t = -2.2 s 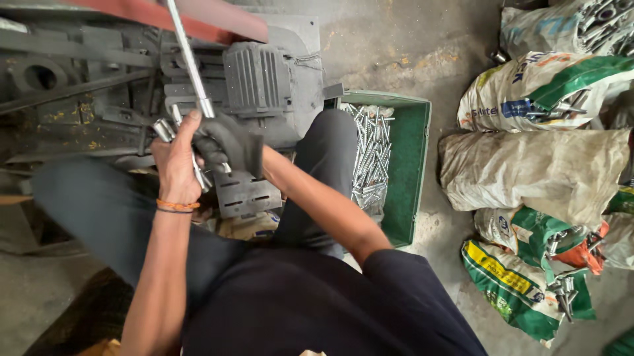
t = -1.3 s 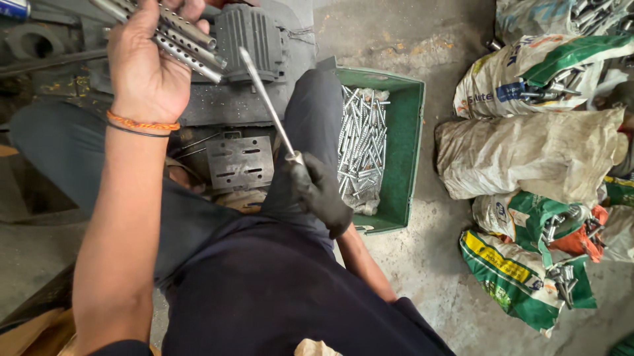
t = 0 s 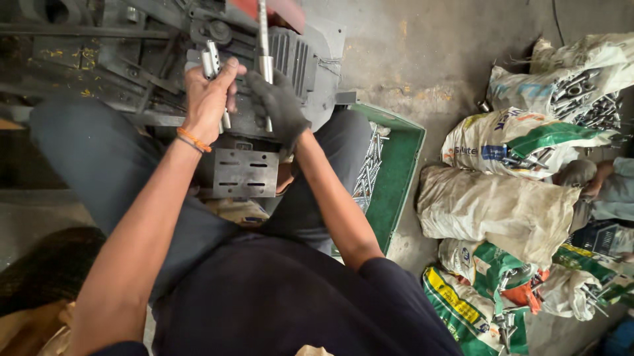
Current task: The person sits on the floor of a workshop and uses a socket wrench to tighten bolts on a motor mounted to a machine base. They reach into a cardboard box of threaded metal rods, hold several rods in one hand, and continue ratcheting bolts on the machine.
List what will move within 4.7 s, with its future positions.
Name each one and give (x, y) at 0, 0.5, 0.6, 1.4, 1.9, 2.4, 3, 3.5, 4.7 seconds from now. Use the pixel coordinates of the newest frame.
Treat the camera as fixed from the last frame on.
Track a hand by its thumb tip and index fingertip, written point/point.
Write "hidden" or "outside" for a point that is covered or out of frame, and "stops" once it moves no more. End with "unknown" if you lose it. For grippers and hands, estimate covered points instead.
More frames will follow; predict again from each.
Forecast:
steel rod tool with handle: (266, 65) (249, 70) (251, 73) (261, 53) (263, 41) (248, 71) (234, 75) (234, 75) (234, 47)
bunch of perforated metal tubes: (216, 84) (225, 93) (226, 95) (237, 91) (232, 90) (219, 94) (216, 108) (215, 106) (214, 81)
perforated metal tube: (263, 24) (250, 17) (253, 21) (260, 5) outside (248, 14) (236, 21) (237, 27) (236, 17)
left hand: (238, 58)/(242, 68) (239, 59)/(251, 69) (243, 67)/(254, 72) (245, 60)/(253, 70) (246, 58)/(253, 67) (242, 79)/(249, 80) (226, 87)/(234, 92) (227, 83)/(235, 88) (226, 53)/(231, 57)
right hand: (249, 72)/(250, 79) (224, 72)/(230, 80) (225, 78)/(232, 82) (246, 80)/(246, 82) (259, 97)/(258, 87) (232, 95)/(231, 94) (215, 87)/(216, 90) (216, 88)/(216, 93) (214, 58)/(214, 62)

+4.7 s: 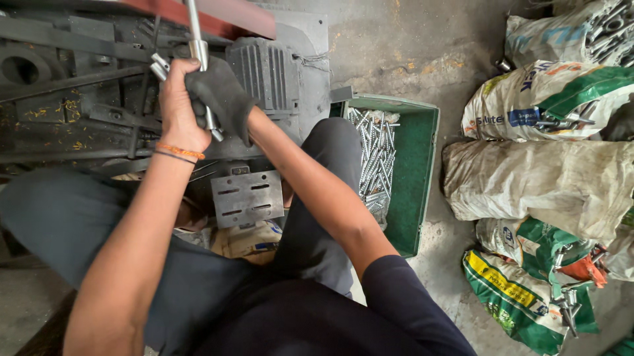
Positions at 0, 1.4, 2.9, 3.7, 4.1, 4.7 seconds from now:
steel rod tool with handle: (198, 51) (189, 24) (193, 21) (195, 56) (215, 90) (230, 125)
bunch of perforated metal tubes: (185, 95) (170, 71) (170, 72) (177, 109) (199, 142) (117, 116)
perforated metal tube: (192, 16) (186, 4) outside (187, 7) (203, 29) (170, 87)
left hand: (190, 60)/(199, 64) (180, 29)/(185, 48) (147, 19)/(171, 62) (154, 68)/(181, 95) (180, 105)/(200, 132) (148, 89)/(128, 96)
right hand: (177, 69)/(179, 74) (179, 65)/(182, 75) (163, 60)/(156, 58) (178, 110)/(160, 72) (204, 135)/(190, 119) (221, 150)/(225, 131)

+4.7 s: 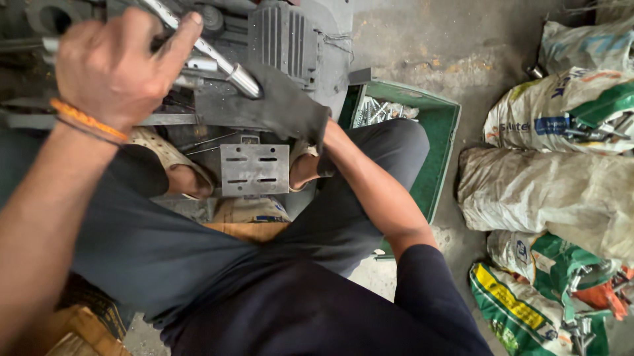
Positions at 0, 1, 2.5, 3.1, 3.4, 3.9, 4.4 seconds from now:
steel rod tool with handle: (243, 81) (241, 70) (239, 50) (233, 11) outside outside outside
bunch of perforated metal tubes: (134, 59) outside (228, 95) (219, 64) (212, 49) (207, 32) (204, 28)
perforated metal tube: (188, 35) outside outside outside outside outside outside
left hand: (167, 37)/(146, 41) outside (224, 58)/(246, 64) (218, 23)/(235, 27) (213, 3)/(227, 11) outside/(220, 11) outside/(216, 13)
right hand: (231, 104)/(237, 89) (252, 98)/(262, 108) (215, 57)/(219, 72) (206, 19)/(209, 33) (194, 4)/(204, 19) outside/(203, 13) outside

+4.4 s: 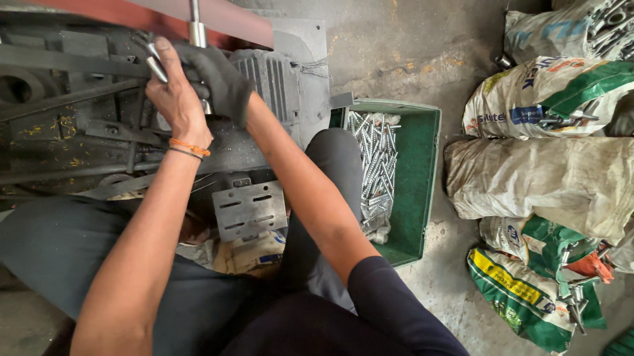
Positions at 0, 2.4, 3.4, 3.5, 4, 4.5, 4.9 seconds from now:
steel rod tool with handle: (197, 33) (298, 213) (242, 104) (238, 100) (230, 104) (202, 100) (194, 99)
bunch of perforated metal tubes: (176, 87) hidden (203, 135) (210, 142) (220, 142) (196, 143) (193, 145)
perforated metal tube: hidden hidden (225, 52) (228, 49) (222, 55) (200, 74) (198, 72)
right hand: (163, 66)/(152, 61) (310, 249)/(299, 238) (223, 121)/(225, 124) (216, 117)/(220, 123) (213, 116)/(220, 120) (204, 159)/(212, 156) (190, 169)/(199, 165)

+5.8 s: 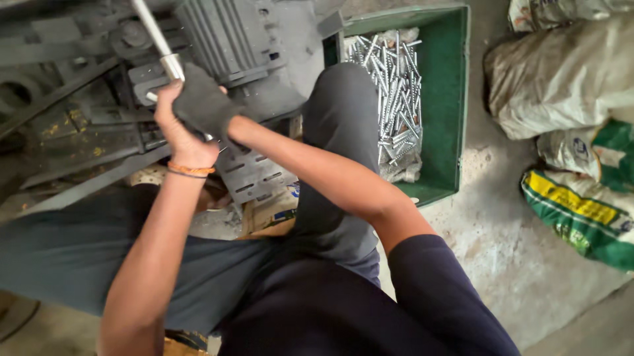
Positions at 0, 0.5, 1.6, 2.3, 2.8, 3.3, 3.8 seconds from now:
steel rod tool with handle: (172, 66) hidden (165, 63) (174, 51) (174, 48) (170, 45) (166, 44)
bunch of perforated metal tubes: (184, 119) hidden (177, 119) (189, 101) (186, 98) (181, 95) (173, 94)
perforated metal tube: (152, 27) hidden (155, 44) (157, 20) stops
left hand: (172, 81)/(193, 77) (164, 93)/(186, 91) (165, 80)/(185, 75) (171, 62)/(186, 58) (169, 59)/(182, 58) (166, 59)/(179, 55) (162, 53)/(172, 55)
right hand: (177, 113)/(186, 110) (178, 138)/(186, 134) (159, 97)/(165, 96) (154, 71)/(161, 76) (154, 64)/(158, 67) (156, 64)/(156, 63) (154, 82)/(158, 76)

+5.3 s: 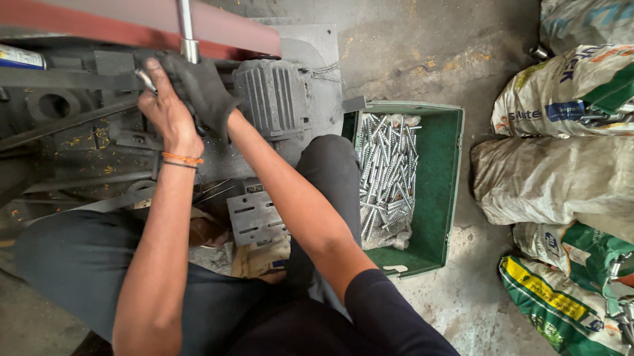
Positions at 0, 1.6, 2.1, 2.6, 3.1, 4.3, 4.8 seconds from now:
steel rod tool with handle: (189, 49) (222, 77) (208, 94) (224, 108) (219, 98) (186, 43) (187, 33)
bunch of perforated metal tubes: (170, 103) hidden (3, 77) (179, 78) (188, 133) (177, 101) (173, 92)
perforated metal tube: (184, 18) (118, 30) (24, 20) (169, 32) (203, 38) (184, 19) (184, 13)
left hand: (147, 53)/(173, 85) outside outside (199, 63)/(206, 69) (181, 91)/(206, 104) (140, 49)/(176, 55) (138, 34)/(174, 59)
right hand: (148, 66)/(145, 51) (243, 115)/(243, 103) (233, 129)/(243, 124) (211, 131)/(219, 130) (196, 112)/(198, 116) (149, 67)/(148, 61) (148, 69)/(150, 50)

